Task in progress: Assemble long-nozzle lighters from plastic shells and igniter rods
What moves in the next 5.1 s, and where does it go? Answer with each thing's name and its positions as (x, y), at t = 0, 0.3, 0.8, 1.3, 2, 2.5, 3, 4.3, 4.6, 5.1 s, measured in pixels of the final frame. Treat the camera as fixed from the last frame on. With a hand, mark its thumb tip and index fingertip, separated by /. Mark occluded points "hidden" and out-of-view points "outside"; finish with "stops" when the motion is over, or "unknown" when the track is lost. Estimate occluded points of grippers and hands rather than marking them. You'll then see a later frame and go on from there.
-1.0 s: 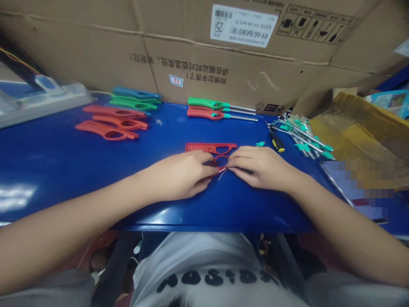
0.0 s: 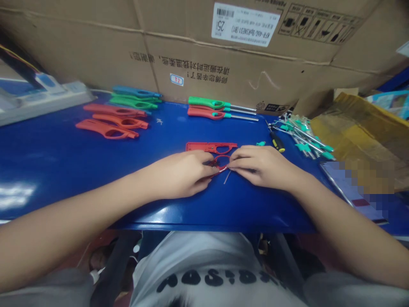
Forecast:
metal nozzle rod with green tip: (249, 152) (250, 152) (249, 152) (249, 152) (251, 152) (250, 152) (247, 153) (258, 169) (261, 169) (264, 170)
left hand: (212, 179)/(221, 175) (211, 179)/(220, 175) (211, 180)/(221, 176) (210, 180)/(219, 175) (209, 180)/(220, 176) (210, 179)/(220, 175) (206, 178)/(220, 172) (207, 173)/(216, 165) (211, 169)/(215, 164) (209, 169)/(214, 165)
right hand: (235, 167)/(229, 170) (237, 169)/(230, 171) (236, 170)/(231, 172) (237, 170)/(232, 173) (238, 170)/(231, 172) (236, 170)/(231, 171) (250, 154)/(243, 152) (246, 171)/(249, 171) (247, 171)/(252, 172) (279, 130)/(275, 128)

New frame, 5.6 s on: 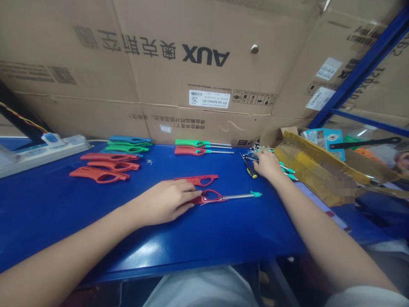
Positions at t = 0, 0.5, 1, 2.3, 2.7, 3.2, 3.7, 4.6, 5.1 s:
small green plastic trigger: hidden hidden (244, 161) (221, 182) (210, 196) (210, 195) (208, 196) stops
left hand: (194, 203)/(204, 197) (193, 205)/(205, 198) (190, 206)/(204, 200) (197, 204)/(205, 195) (198, 203)/(203, 198) (200, 203)/(204, 200) (199, 204)/(204, 199) (198, 207)/(206, 193) (206, 199)/(205, 196)
right hand: (254, 161)/(253, 157) (256, 160)/(254, 161) (250, 158)/(247, 162) (225, 185)/(226, 187) (216, 197)/(218, 198) (217, 195)/(218, 198) (214, 198)/(217, 201) (214, 200)/(214, 204) (211, 204)/(210, 195)

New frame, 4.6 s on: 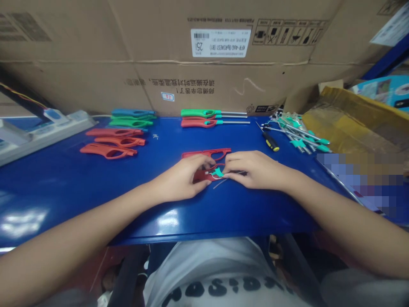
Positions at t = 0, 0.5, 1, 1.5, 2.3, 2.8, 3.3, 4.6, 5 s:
red lighter shell half with wiring: (204, 175) (207, 172) (207, 172) (209, 171) (210, 171) (210, 170) (212, 171) (209, 174) (209, 174)
metal nozzle rod with green tip: hidden hidden hidden (250, 166) (251, 165) (269, 165) stops
left hand: (209, 182)/(217, 167) (217, 174)/(217, 171) (217, 175)/(218, 170) (213, 174)/(213, 166) (206, 175)/(206, 174) (205, 175)/(209, 173) (206, 175)/(214, 171) (213, 156)/(218, 156) (211, 152)/(210, 157)
right hand: (227, 175)/(226, 179) (223, 179)/(222, 169) (228, 180)/(220, 168) (238, 170)/(238, 170) (233, 169)/(242, 166) (265, 127)/(259, 123) (283, 126)/(279, 123) (219, 175)/(203, 163) (226, 181)/(222, 177)

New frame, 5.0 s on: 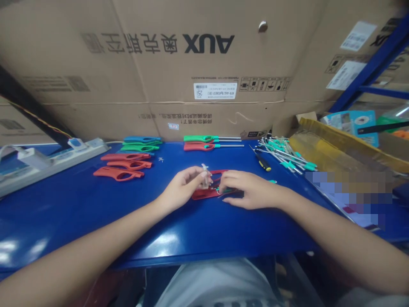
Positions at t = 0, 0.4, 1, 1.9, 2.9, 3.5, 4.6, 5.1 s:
small translucent white lighter component: (204, 177) (208, 183) (209, 185) (212, 188) stops
left hand: (210, 173)/(210, 178) (214, 181)/(213, 177) (211, 181)/(215, 186) (214, 184)/(214, 192) (214, 187)/(215, 185) (214, 187)/(215, 186) (215, 189)/(215, 189) (216, 191)/(217, 185)
right hand: (225, 200)/(221, 196) (224, 196)/(224, 195) (221, 191)/(221, 192) (221, 194)/(217, 195) (220, 190)/(215, 190) (221, 191)/(215, 191) (220, 192)/(216, 193) (220, 192)/(219, 194)

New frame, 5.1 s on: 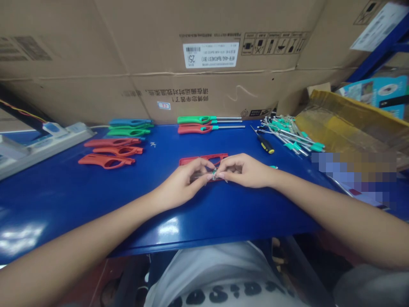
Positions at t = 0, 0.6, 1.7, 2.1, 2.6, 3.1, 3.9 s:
left hand: (213, 176)/(215, 170) (213, 176)/(216, 169) (216, 176)/(218, 177) (216, 175)/(216, 177) stops
right hand: (218, 178)/(216, 180) (217, 178)/(218, 180) (217, 173)/(219, 175) (216, 172)/(216, 174) (217, 171)/(217, 170) (216, 171)/(219, 173) (215, 172)/(218, 174)

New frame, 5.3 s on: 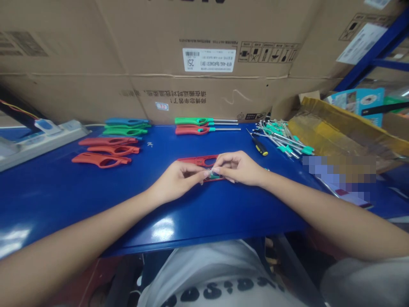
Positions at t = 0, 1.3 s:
left hand: (212, 174)/(209, 182) (204, 178)/(199, 177)
right hand: (212, 171)/(214, 173) (216, 158)/(215, 167)

